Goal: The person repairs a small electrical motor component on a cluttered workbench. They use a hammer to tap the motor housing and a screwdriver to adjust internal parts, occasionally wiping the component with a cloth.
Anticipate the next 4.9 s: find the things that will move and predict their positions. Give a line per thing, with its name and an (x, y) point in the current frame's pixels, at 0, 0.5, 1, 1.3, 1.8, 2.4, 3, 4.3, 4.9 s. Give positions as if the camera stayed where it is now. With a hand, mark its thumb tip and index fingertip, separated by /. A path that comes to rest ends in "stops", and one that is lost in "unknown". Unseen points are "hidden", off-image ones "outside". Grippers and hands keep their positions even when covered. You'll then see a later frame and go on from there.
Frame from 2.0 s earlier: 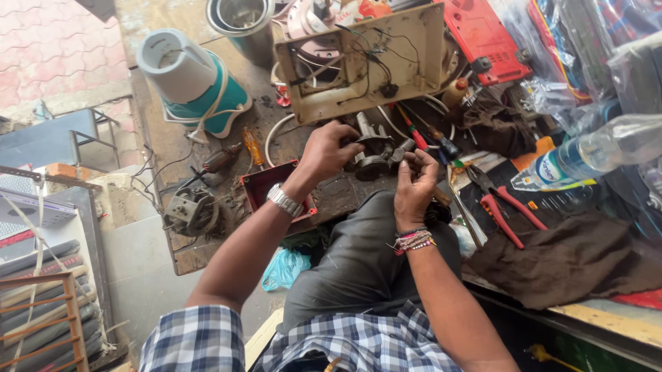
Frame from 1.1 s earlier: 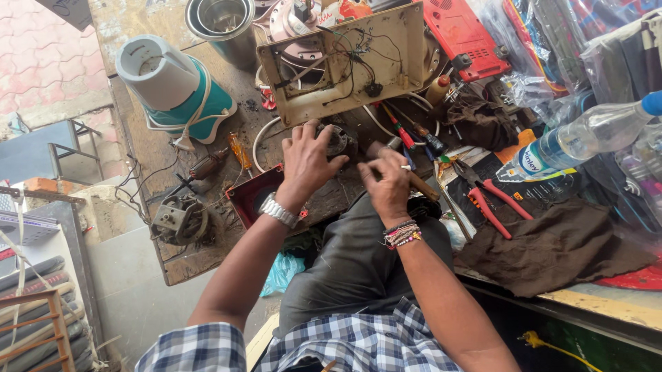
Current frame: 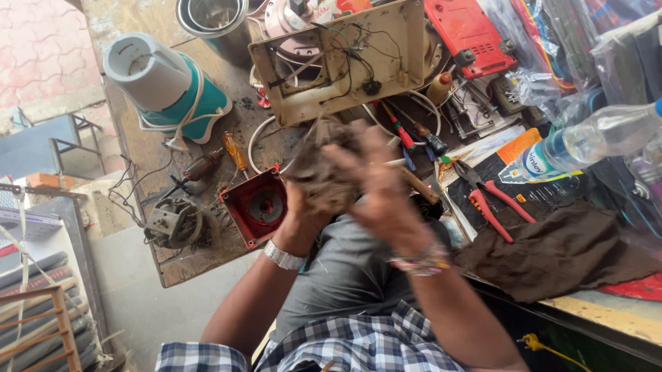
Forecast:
small dirty brown rag: (325, 165) (325, 167) (332, 156) (228, 147) (199, 162) (199, 164) (346, 185) (486, 150) (486, 150)
grey-handled paintbrush: hidden hidden hidden hidden hidden hidden hidden (397, 139) (377, 131)
left hand: (292, 151)/(327, 133) (307, 155)/(332, 138) (317, 154)/(328, 138) (221, 156)/(218, 142) (195, 171)/(195, 159) (195, 171)/(193, 160) (327, 202)/(341, 195) (332, 174)/(317, 146) (330, 170)/(319, 142)
right hand: (339, 194)/(335, 152) (334, 182)/(322, 155) (331, 196)/(320, 161) (369, 170)/(374, 162) (364, 185)/(367, 178) (396, 182)/(403, 166) (343, 208)/(346, 175) (390, 140)/(401, 136) (360, 126)/(361, 119)

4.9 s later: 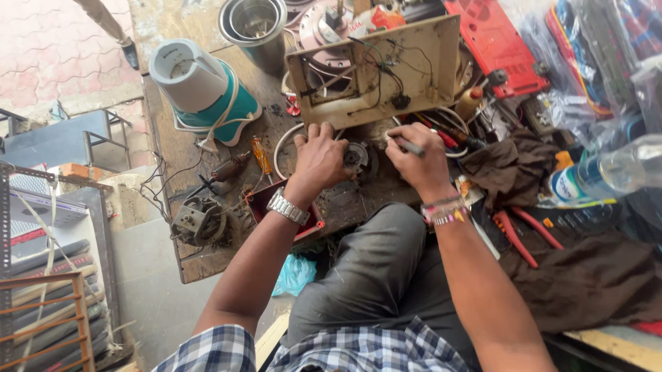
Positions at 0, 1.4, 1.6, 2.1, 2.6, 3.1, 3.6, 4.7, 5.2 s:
grey-handled paintbrush: (403, 144) (343, 202) (339, 214) (432, 152) (377, 185) (351, 212) (386, 184) (429, 133) (426, 144)
left hand: (353, 179)/(343, 150) (289, 225)/(282, 154) (293, 228)/(291, 154) (333, 188)/(332, 139) (339, 154)/(357, 125) (339, 152)/(359, 122) (338, 144)/(352, 126) (340, 147)/(349, 135) (341, 143)/(349, 132)
right hand: (387, 138)/(389, 131) (340, 210)/(344, 201) (340, 217)/(343, 210) (429, 159)/(437, 151) (371, 193)/(377, 189) (344, 216)/(348, 214) (375, 190)/(378, 187) (418, 124)/(422, 124) (419, 139)/(419, 151)

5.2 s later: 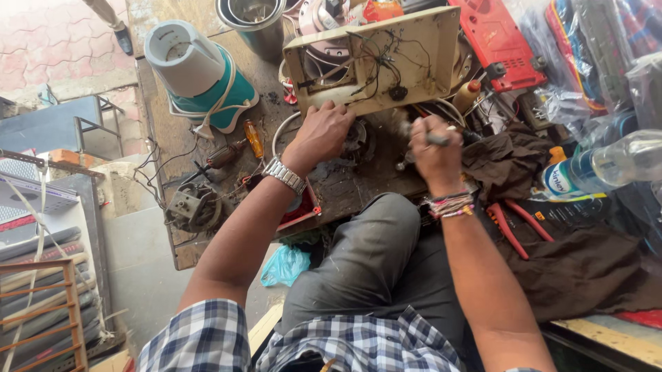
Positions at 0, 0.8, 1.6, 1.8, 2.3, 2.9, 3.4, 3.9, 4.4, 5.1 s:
grey-handled paintbrush: (422, 134) (427, 165) (402, 156) (391, 157) (392, 150) (409, 156) (365, 184) (386, 176) (385, 172) (385, 178)
left hand: (337, 133)/(346, 122) (336, 141)/(348, 125) (344, 148)/(345, 128) (343, 152)/(343, 130) (344, 153)/(345, 121) (338, 139)/(332, 124) (351, 146)/(335, 128) stops
right hand: (415, 129)/(415, 142) (430, 161)/(424, 165) (394, 163)/(396, 161) (388, 161)/(391, 156) (397, 150)/(383, 145) (403, 159)/(394, 154) (360, 187)/(357, 184) (374, 180)/(374, 174) (376, 177)/(376, 170) (365, 190)/(364, 188)

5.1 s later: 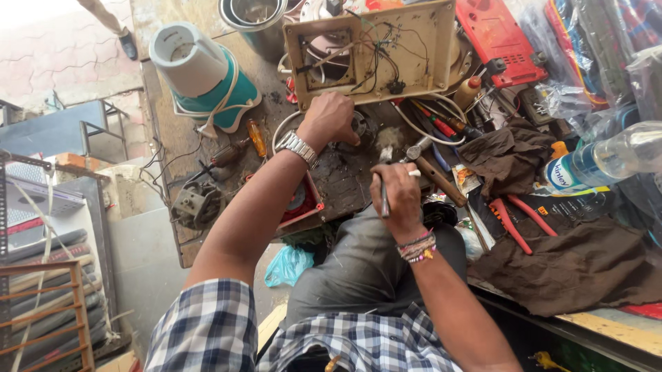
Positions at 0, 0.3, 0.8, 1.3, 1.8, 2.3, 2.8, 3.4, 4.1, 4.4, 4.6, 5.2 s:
round grey metal motor assembly: (356, 129) (354, 131) (361, 129) (360, 130) (358, 131) (361, 132) (361, 136) (343, 127) (321, 138) (317, 138) (324, 132) (328, 133)
grey-handled paintbrush: (386, 170) (387, 173) (353, 181) (344, 181) (382, 171) (383, 183) (341, 180) (338, 176) (360, 161) (366, 147) (352, 152) (356, 147)
beige appliance casing with wires: (370, 54) (370, 54) (370, 54) (370, 54) (370, 54) (370, 54) (370, 54) (366, 59) (358, 67) stops
left hand: (356, 143)/(339, 122) (352, 141)/(345, 118) (365, 126)/(343, 117) (365, 132)/(348, 117) (368, 131)/(346, 118) (368, 130)/(351, 115) (367, 131)/(351, 116) (345, 118)/(320, 111) (307, 124)/(304, 132) (302, 122)/(302, 134) (308, 115)/(307, 129) (312, 113)/(307, 126)
right hand: (366, 183)/(365, 181) (374, 182)/(372, 176) (346, 195)/(346, 187) (345, 198)/(342, 193) (369, 177)/(367, 173) (377, 187)/(376, 185) (333, 189)/(336, 184) (332, 186)/(332, 181) (353, 161)/(362, 152) (387, 145)/(377, 141) (370, 158)/(363, 151) (361, 154)/(367, 156)

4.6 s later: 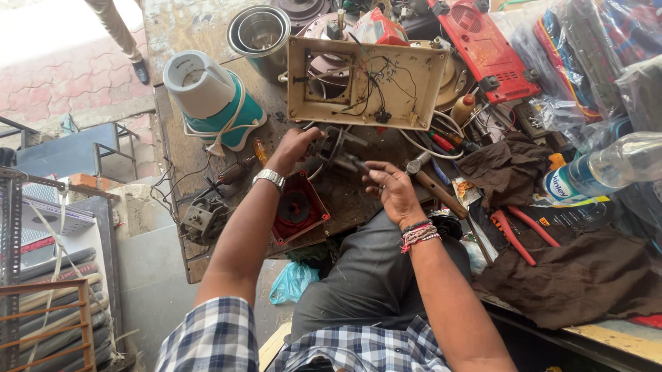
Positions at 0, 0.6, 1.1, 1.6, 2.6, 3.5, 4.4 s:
round grey metal motor assembly: (334, 149) (339, 149) (340, 149) (339, 150) (335, 151) (348, 145) (371, 161)
grey-handled paintbrush: (361, 167) (364, 163) (362, 163) (361, 170) (385, 155) (431, 158) (434, 155)
left hand: (319, 132)/(318, 145) (324, 130)/(318, 143) (324, 131)/(318, 140) (324, 133)/(322, 138) (323, 133)/(326, 135) (341, 143)/(328, 136) (361, 186)/(362, 125)
right hand: (378, 173)/(372, 166) (370, 170)/(376, 172) (366, 169)/(370, 175) (369, 178)/(371, 170) (390, 170)/(395, 168) (445, 179)/(453, 168) (446, 180)/(455, 166)

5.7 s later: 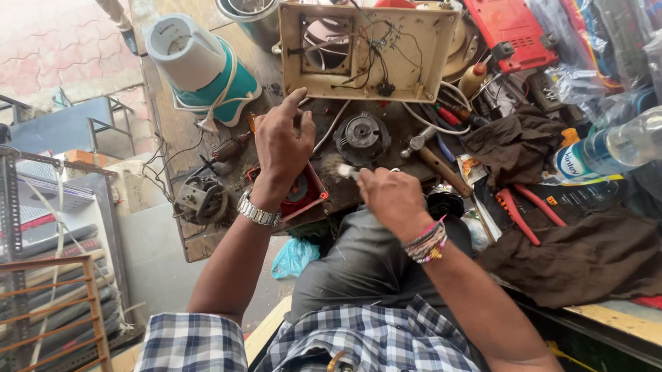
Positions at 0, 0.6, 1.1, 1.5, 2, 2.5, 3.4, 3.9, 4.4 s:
round grey metal motor assembly: (362, 137) (362, 137) (367, 132) (356, 121) (327, 94) (341, 117) (308, 98) stops
grey-handled paintbrush: (349, 172) (401, 139) (397, 181) (345, 185) (390, 126) (374, 132) (339, 181) (350, 138) (400, 132)
left hand: (308, 114)/(303, 89) (314, 116)/(312, 110) (359, 140)/(365, 109) (354, 128)/(351, 88) (328, 105)/(313, 55) (344, 123)/(331, 83) (312, 99)/(282, 55) (314, 109)/(285, 62) (313, 106)/(287, 60)
right hand: (365, 187)/(371, 188) (418, 162)/(425, 153) (416, 198)/(419, 190) (356, 189)/(362, 188) (403, 139)/(410, 139) (377, 146)/(379, 131) (353, 200)/(346, 189) (359, 152)/(358, 149) (411, 149)/(413, 140)

